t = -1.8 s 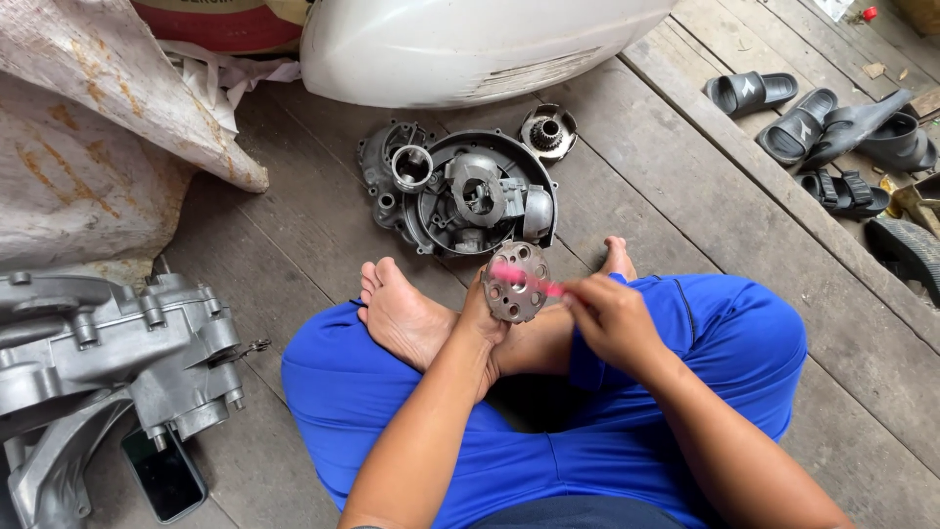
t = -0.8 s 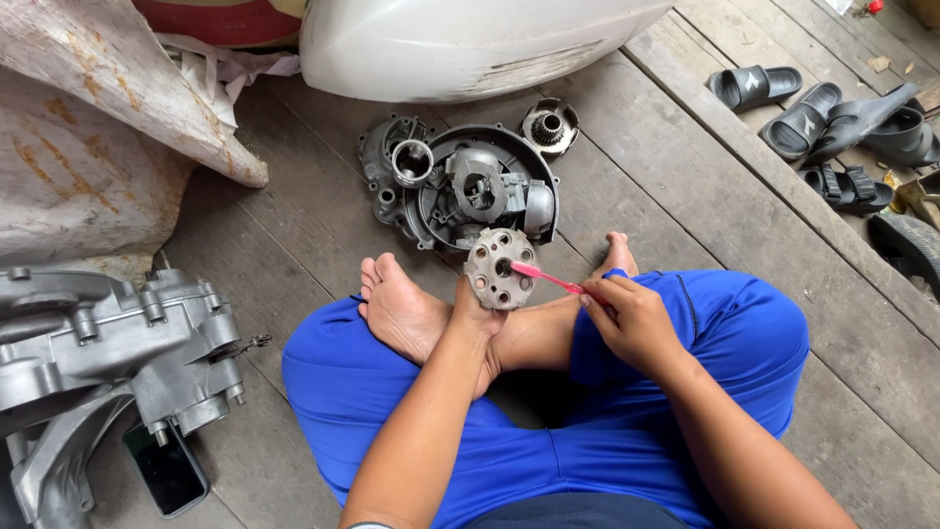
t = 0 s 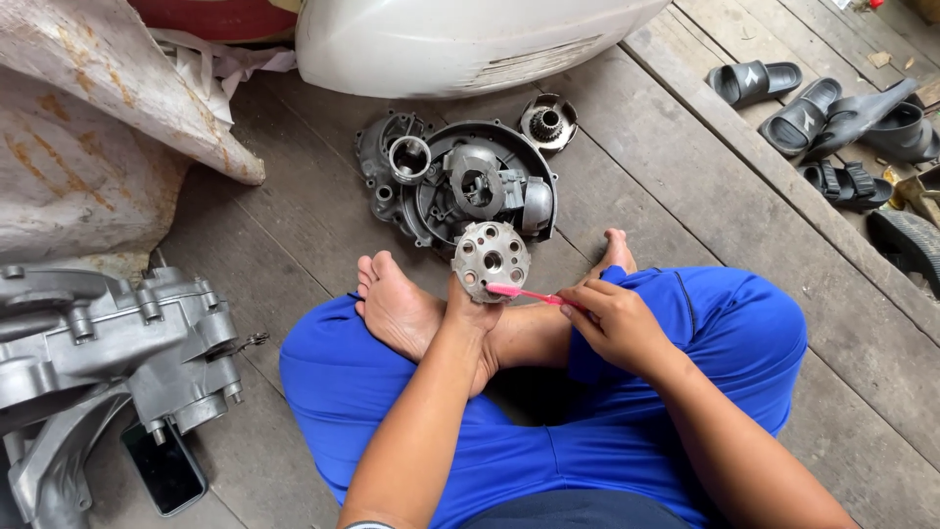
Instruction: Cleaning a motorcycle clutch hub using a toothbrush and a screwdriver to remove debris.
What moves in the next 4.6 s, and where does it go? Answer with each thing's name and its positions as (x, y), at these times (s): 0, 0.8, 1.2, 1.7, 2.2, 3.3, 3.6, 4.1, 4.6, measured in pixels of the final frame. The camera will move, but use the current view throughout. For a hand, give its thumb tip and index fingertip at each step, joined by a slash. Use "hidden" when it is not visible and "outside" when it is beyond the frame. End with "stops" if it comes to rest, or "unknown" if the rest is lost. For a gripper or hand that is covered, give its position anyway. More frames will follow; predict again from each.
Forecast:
round metal clutch hub: (492, 262) (492, 271) (486, 264) (490, 265) (492, 265) (496, 269) (510, 273) stops
pink toothbrush: (539, 297) (566, 271) (547, 306) (562, 268) (548, 292) (549, 275) (542, 278) (540, 276) (554, 260)
left hand: (470, 251)/(483, 252) (512, 246)/(525, 254) (504, 252)/(515, 262) (449, 302)/(458, 311) (446, 307)/(455, 316) (496, 250)/(509, 262) (508, 247)/(520, 255) (511, 256)/(521, 254) (514, 250)/(534, 256)
right hand: (564, 304)/(558, 298) (585, 280)/(582, 275) (573, 290)/(568, 286) (585, 275)/(581, 270) (579, 288)/(575, 281) (572, 291)/(569, 286) (562, 291)/(561, 288) (561, 296)/(559, 293) (575, 288)/(573, 284)

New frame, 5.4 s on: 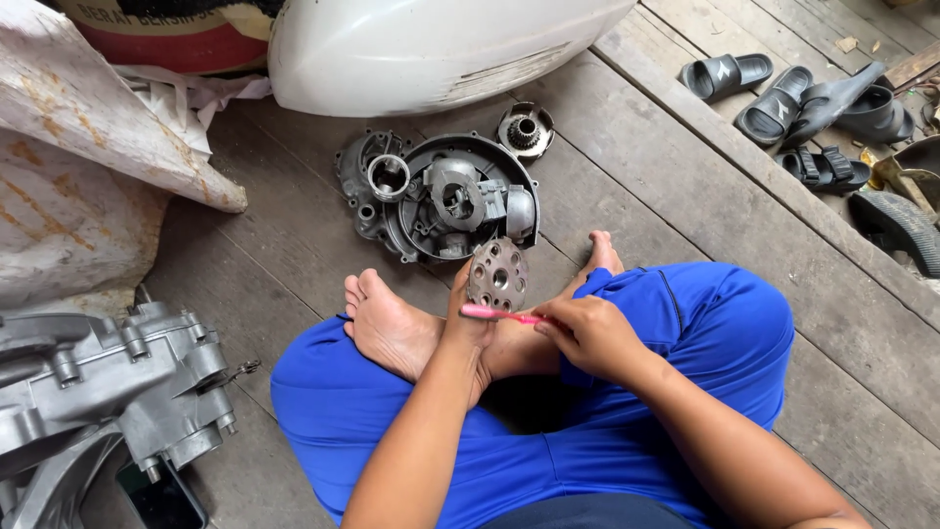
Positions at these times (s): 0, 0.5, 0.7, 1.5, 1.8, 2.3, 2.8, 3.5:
pink toothbrush: (513, 316) (538, 268) (532, 275) (528, 282) (507, 308) (517, 299) (535, 295) (520, 295)
right hand: (541, 323)/(539, 313) (553, 302)/(552, 293) (551, 303)/(550, 294) (542, 318)/(542, 308) (537, 320)/(537, 311) (542, 313)/(540, 302) (546, 312)/(543, 304) (539, 318)/(539, 304)

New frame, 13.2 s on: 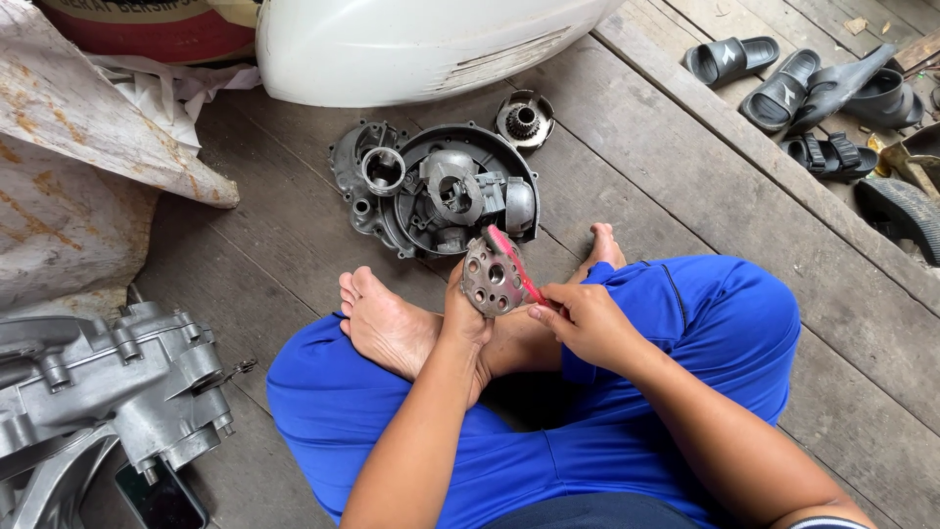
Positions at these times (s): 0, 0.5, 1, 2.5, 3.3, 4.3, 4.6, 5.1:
pink toothbrush: (524, 278) (526, 275) (519, 280) (504, 321) (516, 285) (532, 263) (515, 284) (521, 279)
right hand: (539, 309)/(537, 305) (538, 309)/(540, 304) (536, 313)/(536, 308) (526, 328)/(524, 316) (538, 305)/(535, 302) (552, 289)/(549, 281) (539, 302)/(534, 296) (541, 299)/(538, 293)

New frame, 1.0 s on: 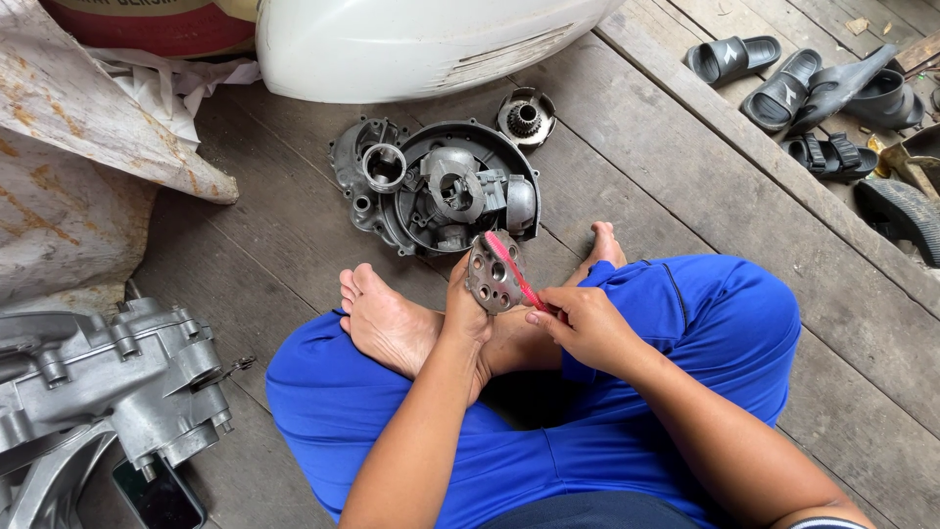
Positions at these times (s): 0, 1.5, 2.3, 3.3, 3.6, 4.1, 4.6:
pink toothbrush: (521, 279) (506, 321) (518, 284) (535, 263) (518, 283) (523, 278) (525, 279)
right hand: (538, 312)/(538, 308) (528, 328)/(526, 315) (540, 304)/(537, 302) (554, 289)/(552, 281) (541, 302)/(536, 295) stops

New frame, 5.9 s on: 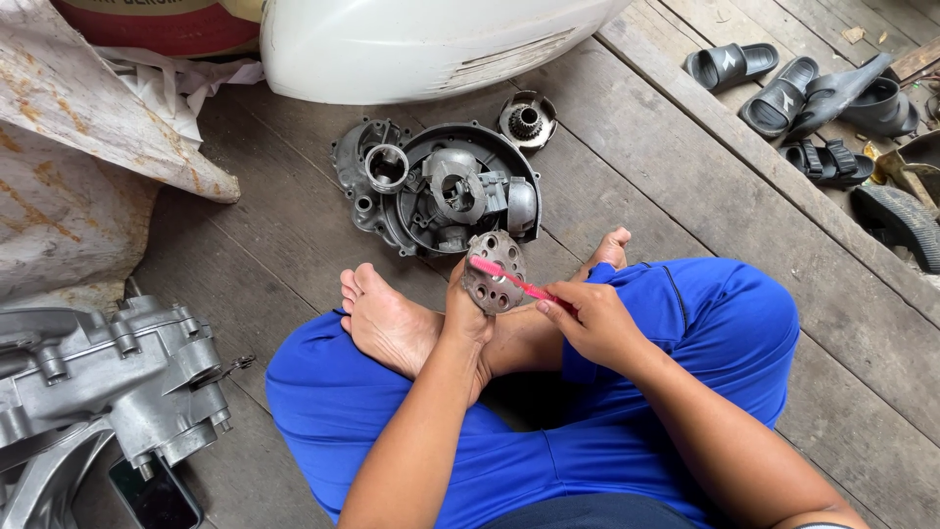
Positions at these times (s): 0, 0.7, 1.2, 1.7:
pink toothbrush: (521, 285) (513, 301) (511, 301) (515, 289)

